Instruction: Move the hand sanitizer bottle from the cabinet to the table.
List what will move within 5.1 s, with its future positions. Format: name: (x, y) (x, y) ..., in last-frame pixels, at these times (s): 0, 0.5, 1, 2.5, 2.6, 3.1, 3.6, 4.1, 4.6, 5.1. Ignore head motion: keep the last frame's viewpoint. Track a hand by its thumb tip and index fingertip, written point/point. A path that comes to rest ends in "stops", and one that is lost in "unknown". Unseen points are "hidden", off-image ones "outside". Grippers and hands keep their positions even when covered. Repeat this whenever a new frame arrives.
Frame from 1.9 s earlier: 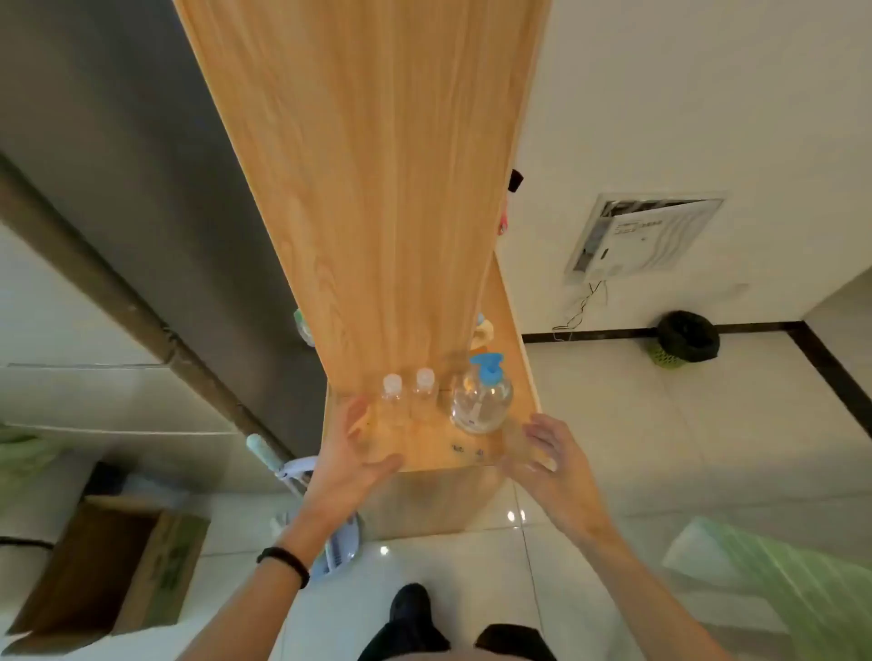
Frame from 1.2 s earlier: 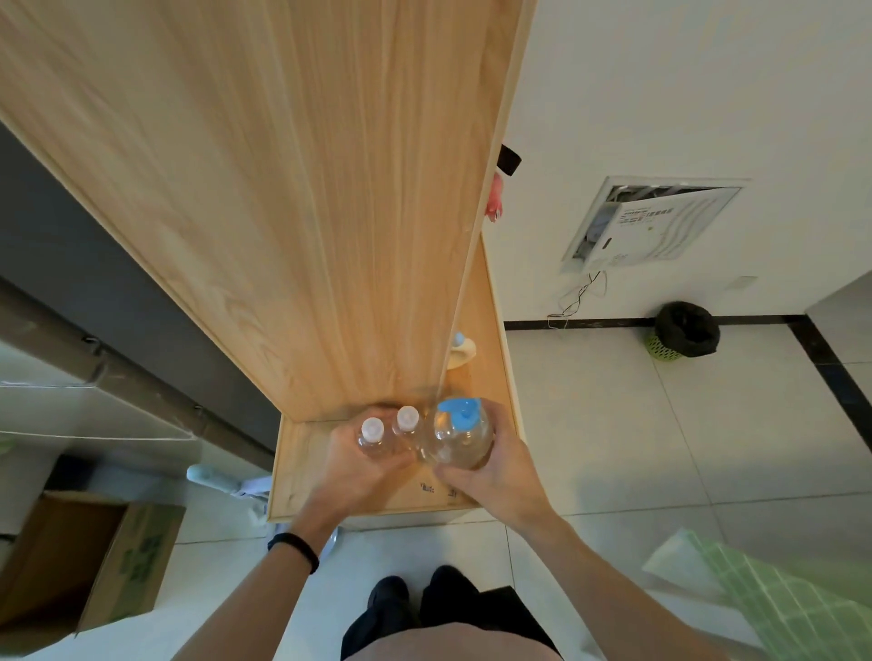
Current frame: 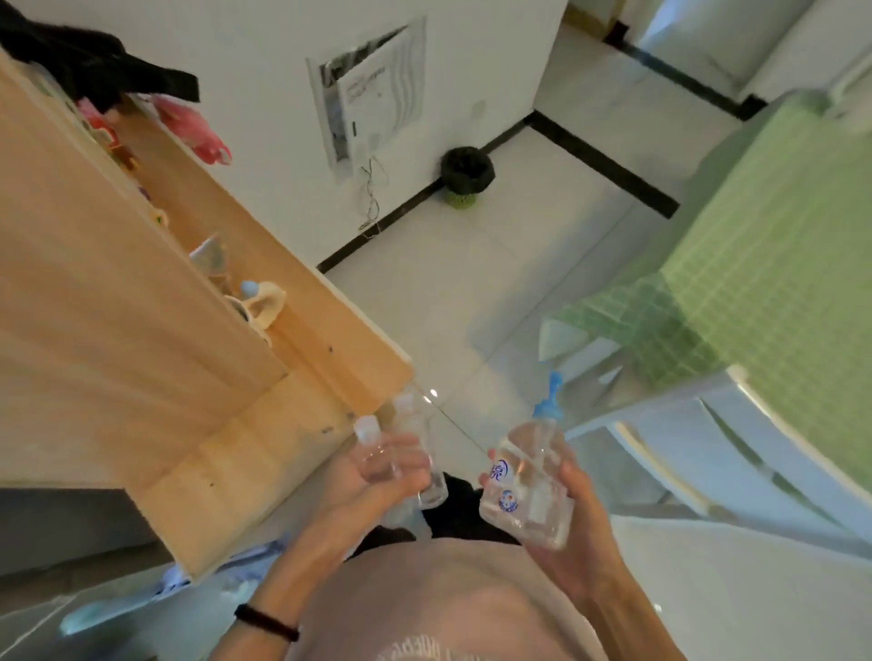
clear hand sanitizer bottle with blue pump: (531, 484) outside outside outside outside outside outside outside outside outside
small clear plastic bottle: (380, 470) outside outside outside outside outside outside outside outside outside
small clear plastic bottle: (418, 454) outside outside outside outside outside outside outside outside outside
small translucent white bottle cap: (367, 428) (505, 599) outside outside outside outside outside outside outside outside
small translucent white bottle cap: (405, 402) (555, 597) outside outside outside outside outside outside outside outside
left hand: (423, 488)/(420, 451) outside/(528, 630) outside outside outside outside outside outside outside outside
right hand: (541, 468)/(506, 441) outside outside outside outside outside outside outside outside outside

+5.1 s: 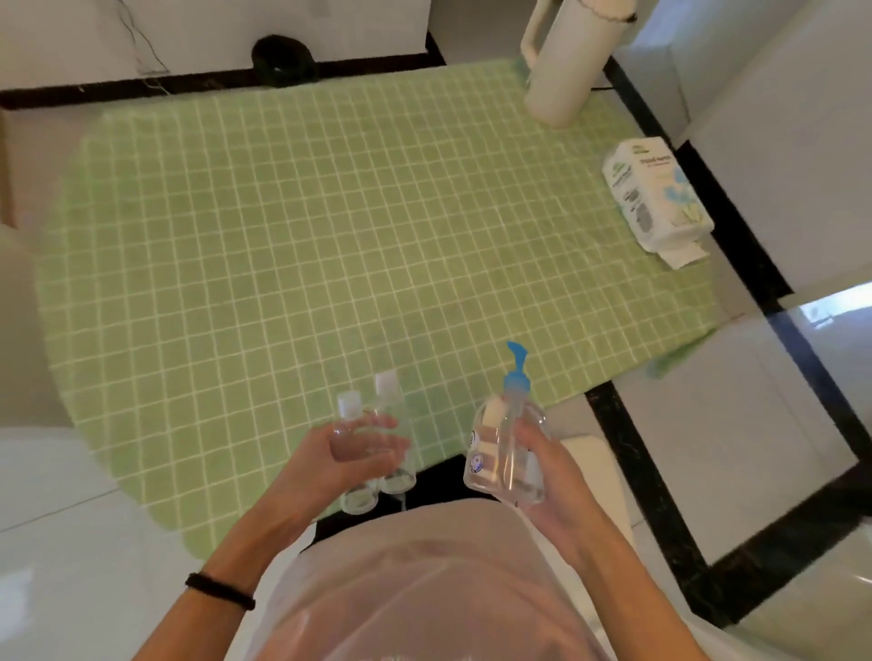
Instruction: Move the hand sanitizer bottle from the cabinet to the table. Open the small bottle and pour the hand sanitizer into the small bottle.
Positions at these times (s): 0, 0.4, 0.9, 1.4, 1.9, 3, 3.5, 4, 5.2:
clear hand sanitizer bottle with blue pump: (507, 444) (482, 395) (557, 282) (565, 217) (566, 233) stops
small clear plastic bottle: (354, 457) (339, 431) (470, 324) (497, 257) (504, 255) (545, 293) (540, 287) (540, 283) (480, 273)
small clear plastic bottle: (394, 435) (365, 408) (491, 301) (524, 246) (529, 249) stops
small translucent white bottle cap: (349, 403) (334, 403) (459, 315) (482, 259) (482, 236) (568, 275) (558, 268) (552, 263) (582, 250)
small translucent white bottle cap: (387, 382) (349, 376) (490, 276) (531, 234) (533, 232) stops
left hand: (405, 456)/(404, 429) (376, 445)/(370, 414) (497, 330)/(490, 313) (521, 268)/(511, 246) (524, 266)/(514, 245) (553, 306)/(543, 282) (547, 296)/(532, 277) (546, 297)/(528, 277) (478, 282)/(472, 257)
right hand: (503, 430)/(489, 407) (470, 383)/(465, 364) (547, 278)/(542, 269) (553, 242)/(557, 203) (554, 252)/(560, 205) (578, 282)/(569, 276) (564, 270)/(560, 263) (555, 272)/(563, 249) (580, 257)/(585, 242)

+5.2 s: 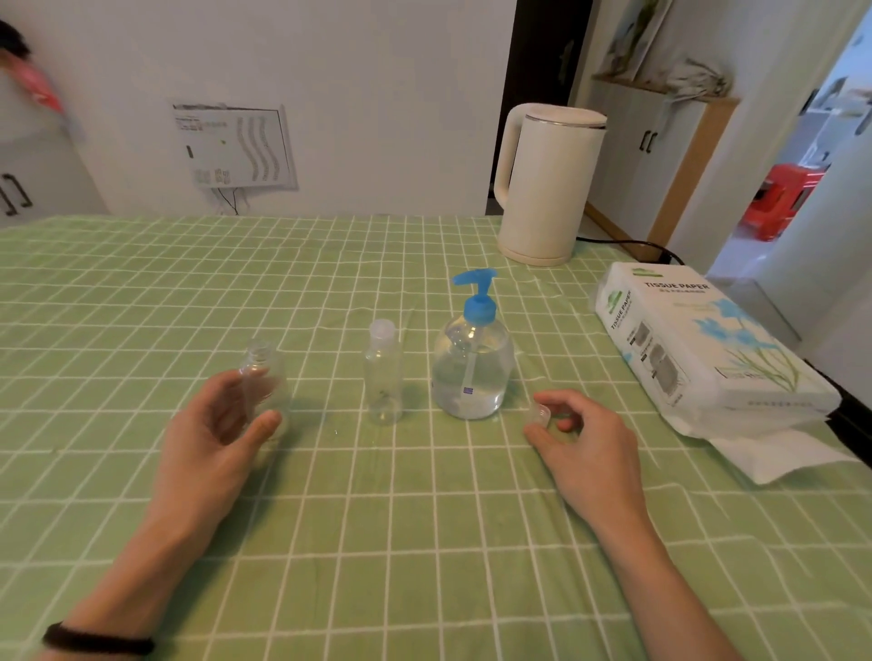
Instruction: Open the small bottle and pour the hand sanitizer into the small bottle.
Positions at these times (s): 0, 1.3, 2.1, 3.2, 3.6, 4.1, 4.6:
small clear plastic bottle: (263, 393) (246, 377) stops
small clear plastic bottle: (383, 376) (377, 387) (370, 417) (377, 404) (372, 390) (375, 398) (374, 364)
small translucent white bottle cap: (383, 331) (410, 346) (428, 390) (459, 350) (552, 347) (537, 387) (535, 385)
left hand: (278, 419)/(270, 367) (401, 406)/(384, 350) (382, 456)/(378, 394) (374, 439)/(378, 384) (372, 432)/(367, 366) (377, 438)/(377, 385) (390, 401)/(383, 348)
right hand: (527, 423)/(533, 394) (405, 357)/(406, 337) (418, 383)/(420, 389) (455, 361)/(451, 342) (548, 348)/(544, 325) (529, 383)/(526, 363) (525, 228)/(505, 239)

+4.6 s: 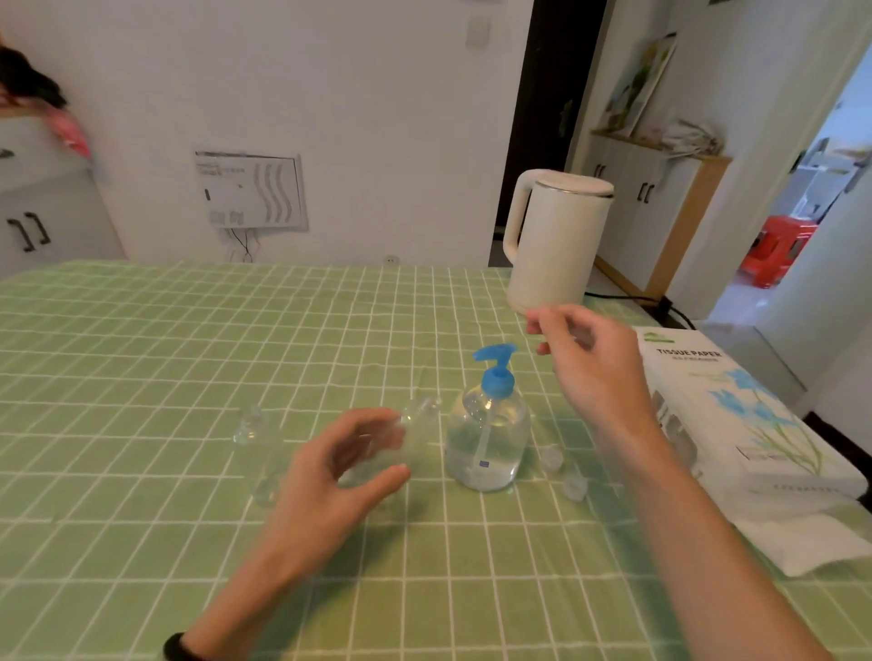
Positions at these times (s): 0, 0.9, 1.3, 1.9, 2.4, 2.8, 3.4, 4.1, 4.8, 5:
clear hand sanitizer bottle with blue pump: (488, 435) (485, 419) (479, 416) stops
small clear plastic bottle: (391, 439) (418, 381) (413, 381) (413, 387) (413, 382) stops
left hand: (406, 479)/(399, 420) (432, 408)/(426, 348) (425, 399)/(417, 352) (425, 404)/(414, 359) (424, 400)/(412, 353) stops
right hand: (543, 305)/(523, 314) (474, 307)/(458, 320) (475, 309)/(445, 314) (472, 348)/(439, 351) (461, 343)/(439, 340) (467, 329)/(446, 333) (474, 339)/(451, 347) (474, 333)/(449, 343) (483, 338)/(453, 344) (484, 347)/(451, 348)

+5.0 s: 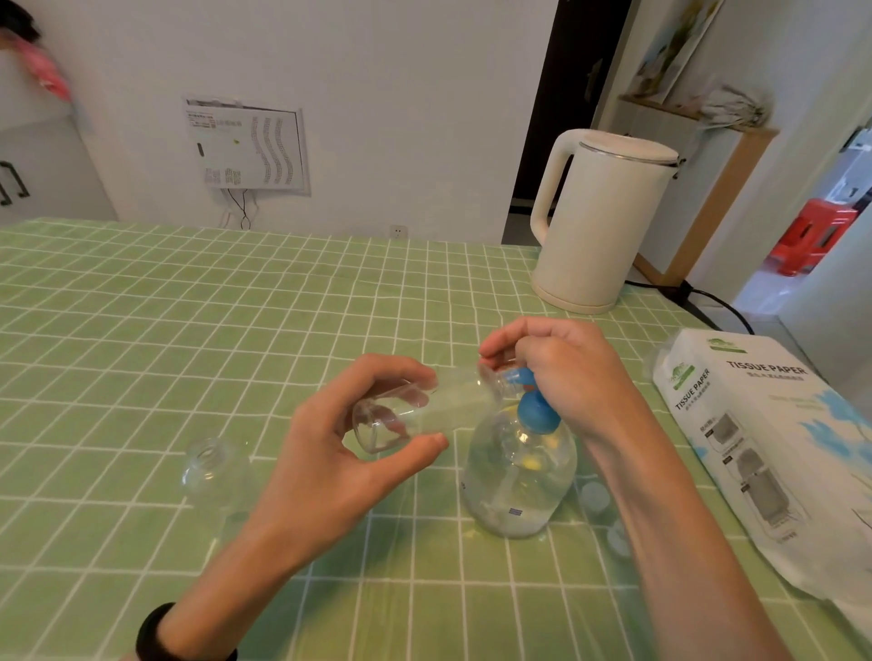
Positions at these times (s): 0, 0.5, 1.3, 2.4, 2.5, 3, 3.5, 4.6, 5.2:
right hand: (519, 356)/(478, 358) (517, 342)/(473, 345) (515, 356)/(466, 350) (516, 352)/(475, 353) (515, 353)/(472, 353) (515, 345)/(474, 339) (512, 367)/(472, 352) (525, 369)/(502, 378) (523, 365)/(484, 366)

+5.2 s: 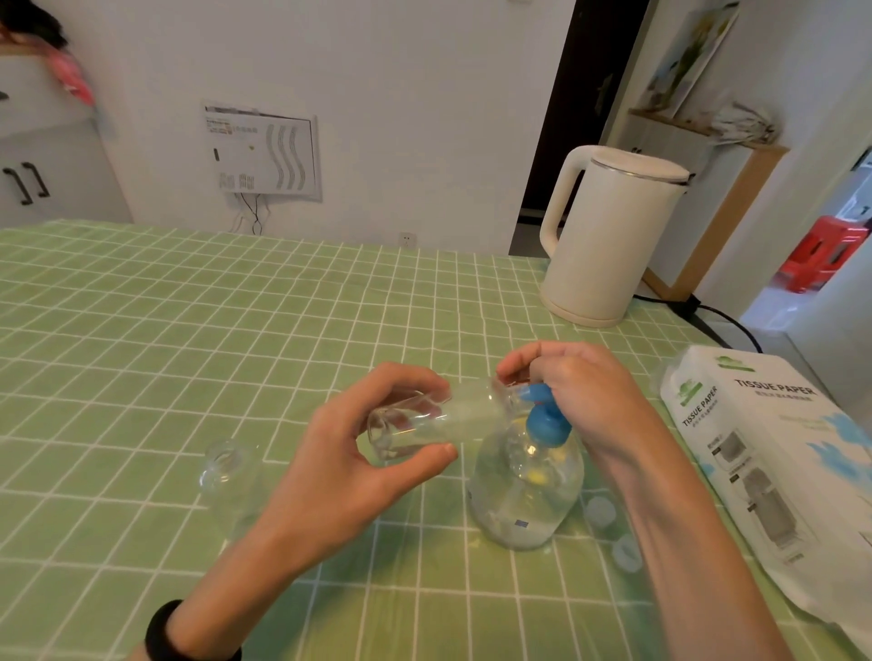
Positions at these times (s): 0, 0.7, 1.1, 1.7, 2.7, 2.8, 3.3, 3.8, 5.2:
clear hand sanitizer bottle with blue pump: (526, 484) (525, 483) (524, 483) (521, 486) (504, 485) stops
small clear plastic bottle: (439, 418) (440, 419) (441, 416) (441, 415) (426, 413) (426, 415) (426, 413) (425, 415) (421, 419)
left hand: (448, 444)/(443, 383) (449, 449)/(442, 391) (452, 441)/(445, 386) (451, 438)/(445, 384) (439, 436)/(431, 378) (438, 439)/(429, 378) (434, 442)/(426, 385) stops
right hand: (532, 378)/(494, 378) (520, 381)/(485, 382) (515, 356)/(487, 367) (546, 345)/(484, 397) (529, 365)/(476, 414) (523, 370)/(485, 421) (521, 365)/(502, 424) (525, 361)/(502, 428) (523, 367)/(500, 380)

